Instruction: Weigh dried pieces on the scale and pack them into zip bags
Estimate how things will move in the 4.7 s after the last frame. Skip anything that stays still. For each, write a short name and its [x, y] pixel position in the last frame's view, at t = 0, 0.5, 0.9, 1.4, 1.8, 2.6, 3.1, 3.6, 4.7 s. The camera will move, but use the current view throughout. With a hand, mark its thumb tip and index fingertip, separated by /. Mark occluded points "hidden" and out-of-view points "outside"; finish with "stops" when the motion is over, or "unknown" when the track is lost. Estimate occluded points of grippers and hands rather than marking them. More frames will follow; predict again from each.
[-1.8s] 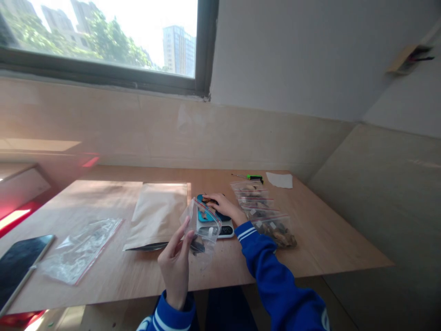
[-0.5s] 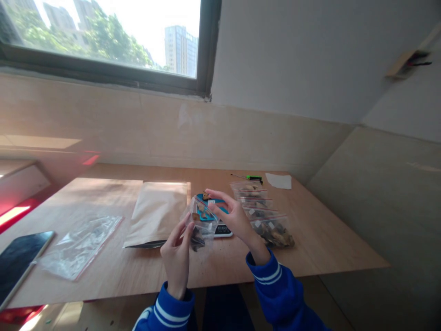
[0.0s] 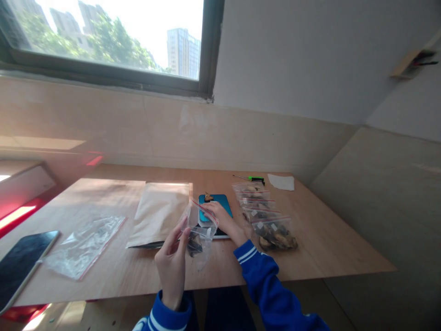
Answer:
right hand: [203, 215]/[197, 208] [207, 212]/[201, 210] [213, 206]/[210, 206] [216, 200]/[217, 200] [213, 202]/[212, 201] [216, 206]/[214, 201] [208, 210]/[204, 206] [210, 209]/[204, 203] [208, 200]/[205, 197]

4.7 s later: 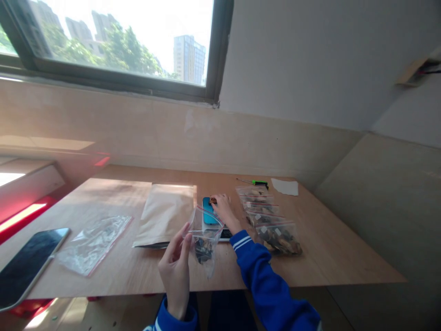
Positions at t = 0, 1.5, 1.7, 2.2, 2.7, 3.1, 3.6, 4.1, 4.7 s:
clear zip bag: [205, 241] [218, 262] [220, 258] [226, 269] [219, 260] [215, 264] [215, 263] [211, 267] [217, 269]
left hand: [189, 236]/[186, 226] [193, 245]/[193, 241] [192, 244]/[194, 243] [195, 251]/[195, 246] [200, 252]/[200, 246] [201, 254]/[203, 248] [199, 254]/[199, 237] [204, 258]/[200, 241] [212, 265]/[206, 245]
right hand: [212, 203]/[209, 200] [243, 246]/[229, 236] [248, 240]/[243, 240] [264, 243]/[251, 248] [233, 243]/[229, 227] [211, 245]/[211, 255] [205, 251]/[206, 243] [211, 245]/[211, 257] [217, 252]/[216, 261]

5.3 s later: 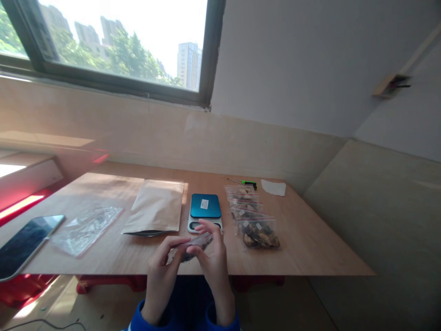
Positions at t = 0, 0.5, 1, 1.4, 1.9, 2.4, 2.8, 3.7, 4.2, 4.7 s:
clear zip bag: [191, 247] [185, 252] [184, 255] [183, 252] [177, 251] [182, 251] [183, 253] [180, 254] [179, 252] [181, 256]
left hand: [184, 246]/[187, 243] [179, 245]/[180, 242] [182, 247]/[181, 244] [180, 245]/[180, 243] [168, 244]/[169, 244] [178, 245]/[178, 244] [178, 245]/[178, 243] [177, 245]/[178, 246] [174, 247]/[174, 245] [174, 246]/[173, 244]
right hand: [189, 243]/[196, 230] [189, 241]/[189, 242] [190, 241]/[187, 246] [193, 239]/[187, 248] [182, 243]/[177, 247] [187, 242]/[181, 240] [190, 242]/[187, 247] [192, 240]/[191, 250] [189, 245]/[189, 234] [202, 239]/[193, 242]

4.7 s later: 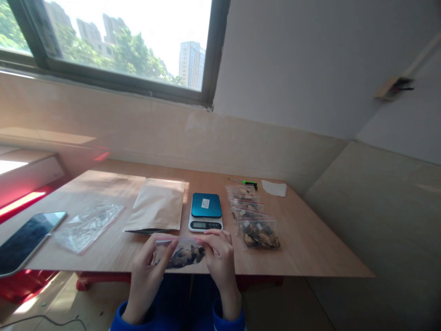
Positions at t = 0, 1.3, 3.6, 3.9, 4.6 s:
clear zip bag: [183, 254] [193, 254] [256, 236] stops
kraft paper pouch: [157, 207] [157, 207] [156, 214] [160, 208] [163, 198]
left hand: [175, 245]/[175, 242] [160, 238]/[169, 234] [157, 234]/[163, 220] [152, 222]/[159, 213] [153, 193]/[152, 191]
right hand: [203, 238]/[194, 240] [220, 240]/[212, 236] unknown

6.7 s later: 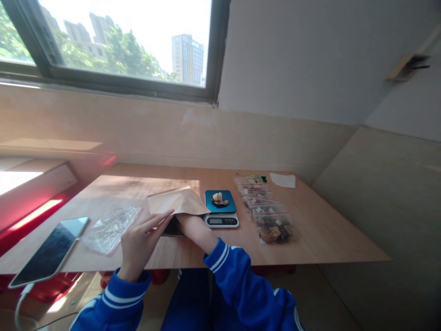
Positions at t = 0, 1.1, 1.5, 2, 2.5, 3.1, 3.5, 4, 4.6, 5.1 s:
few brown dried pieces: hidden hidden hidden hidden hidden hidden hidden hidden [179, 213] [223, 190]
left hand: [168, 219]/[171, 210] [163, 205]/[162, 201] [164, 206]/[163, 202] [165, 208]/[166, 203] [166, 209]/[167, 205] [166, 209]/[167, 204] [174, 213]/[177, 206] [179, 225]/[184, 214] [168, 211]/[171, 202] [162, 204]/[159, 197]
right hand: [171, 214]/[160, 211] [229, 192]/[227, 191] [226, 197]/[224, 191] [223, 189]/[218, 192] [222, 193]/[217, 191] [219, 191]/[217, 189] [175, 225]/[174, 229] unknown

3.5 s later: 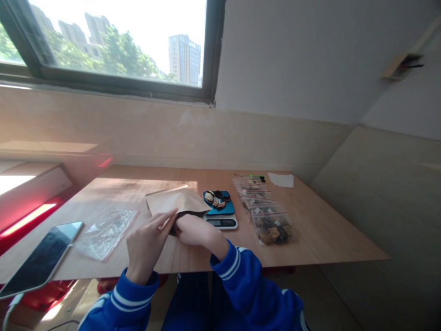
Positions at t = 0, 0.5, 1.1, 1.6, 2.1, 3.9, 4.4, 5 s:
few brown dried pieces: hidden hidden [176, 216] [220, 191] [214, 200] [215, 204] stops
left hand: [171, 216]/[174, 208] [176, 228]/[182, 217] [165, 215]/[167, 205] [159, 207]/[156, 199] [159, 210]/[157, 202] [157, 209]/[157, 201] [172, 232]/[177, 222] [165, 227]/[167, 218]

